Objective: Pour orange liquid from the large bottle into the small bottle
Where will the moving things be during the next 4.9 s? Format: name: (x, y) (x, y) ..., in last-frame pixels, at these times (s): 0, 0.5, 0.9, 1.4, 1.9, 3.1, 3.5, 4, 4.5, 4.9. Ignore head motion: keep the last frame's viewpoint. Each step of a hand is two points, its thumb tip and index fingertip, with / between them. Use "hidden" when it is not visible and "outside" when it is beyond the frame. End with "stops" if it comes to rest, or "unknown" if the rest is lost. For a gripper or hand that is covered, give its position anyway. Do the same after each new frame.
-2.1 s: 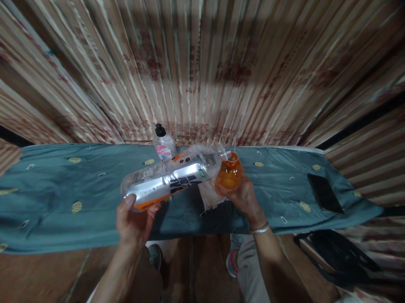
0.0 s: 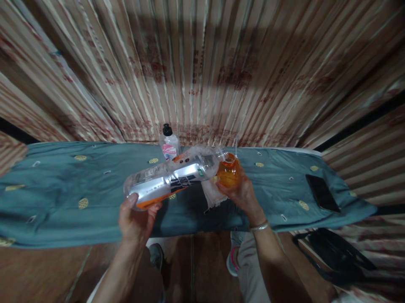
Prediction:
large clear bottle with silver and orange label: (173, 176) (173, 176) (172, 176) (172, 176) (171, 177) (168, 177) (166, 177) (164, 177) (162, 178) (160, 179)
left hand: (141, 191)/(139, 178) (141, 192)/(136, 176) (141, 193)/(137, 180) (140, 192)/(139, 179) (139, 193)/(139, 179) (135, 194)/(135, 180) (133, 194)/(134, 182) (128, 194)/(129, 180) (129, 194)/(125, 180) (125, 196)/(125, 181)

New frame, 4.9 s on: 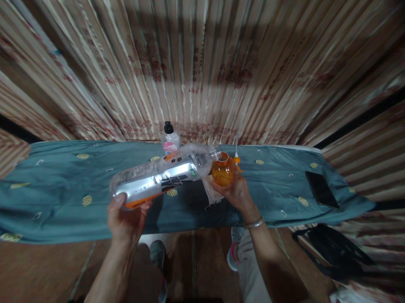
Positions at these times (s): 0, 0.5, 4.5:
large clear bottle with silver and orange label: (162, 176) (161, 177) (180, 174)
small round orange bottle: (223, 170) (222, 172) (235, 172)
left hand: (129, 191)/(128, 178) (126, 191)/(125, 173) (150, 189)/(144, 172)
right hand: (211, 181)/(223, 159) (211, 182)/(222, 160) (221, 180)/(236, 159)

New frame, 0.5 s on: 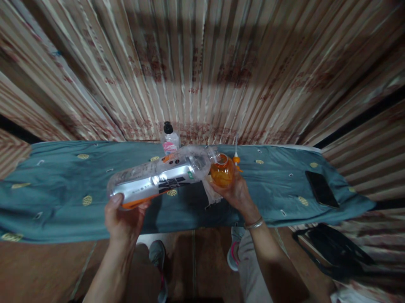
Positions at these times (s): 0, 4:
large clear bottle with silver and orange label: (161, 177) (179, 174)
small round orange bottle: (222, 172) (235, 171)
left hand: (125, 191)/(125, 173) (150, 189)/(144, 172)
right hand: (211, 182)/(222, 159) (221, 180)/(235, 158)

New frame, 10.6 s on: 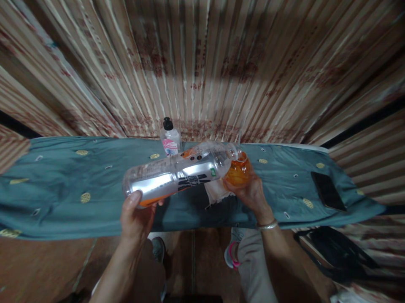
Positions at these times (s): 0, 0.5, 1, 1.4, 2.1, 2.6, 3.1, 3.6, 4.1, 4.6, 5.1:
large clear bottle with silver and orange label: (179, 173) (179, 173) (178, 173) (177, 171) (174, 168) (173, 167) (178, 167) stops
left hand: (144, 189)/(141, 171) (144, 189)/(144, 176) (144, 188)/(143, 173) (141, 187)/(143, 174) (137, 182)/(142, 168) (128, 180)/(143, 170) (121, 180)/(148, 169) (125, 177)/(147, 161) (131, 174)/(149, 163) (130, 174)/(148, 162) (129, 176)/(147, 166)

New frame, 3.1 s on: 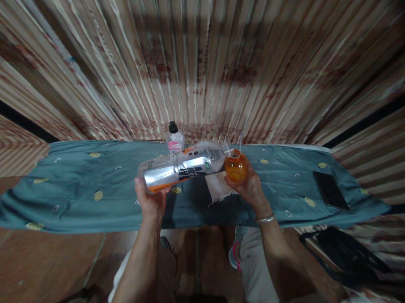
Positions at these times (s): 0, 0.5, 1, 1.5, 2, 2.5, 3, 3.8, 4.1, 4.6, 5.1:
left hand: (134, 177)/(156, 168) (137, 174)/(154, 161) (142, 171)/(156, 163) (141, 171)/(156, 161) (140, 173)/(155, 165) (141, 175)/(153, 164) (139, 176)/(156, 172) (140, 175)/(155, 164) (141, 175)/(156, 164) stops

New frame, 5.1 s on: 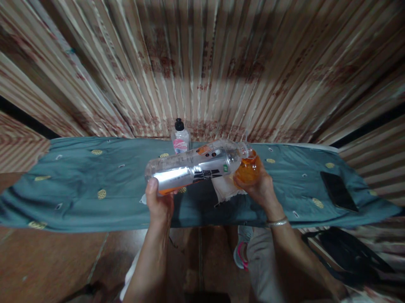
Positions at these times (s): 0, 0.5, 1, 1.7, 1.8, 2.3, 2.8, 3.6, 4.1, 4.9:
left hand: (152, 177)/(163, 162) (156, 178)/(164, 162) (159, 178)/(166, 164) (160, 178)/(167, 162) (159, 178)/(167, 161) (160, 178)/(167, 164) (157, 179)/(164, 164) stops

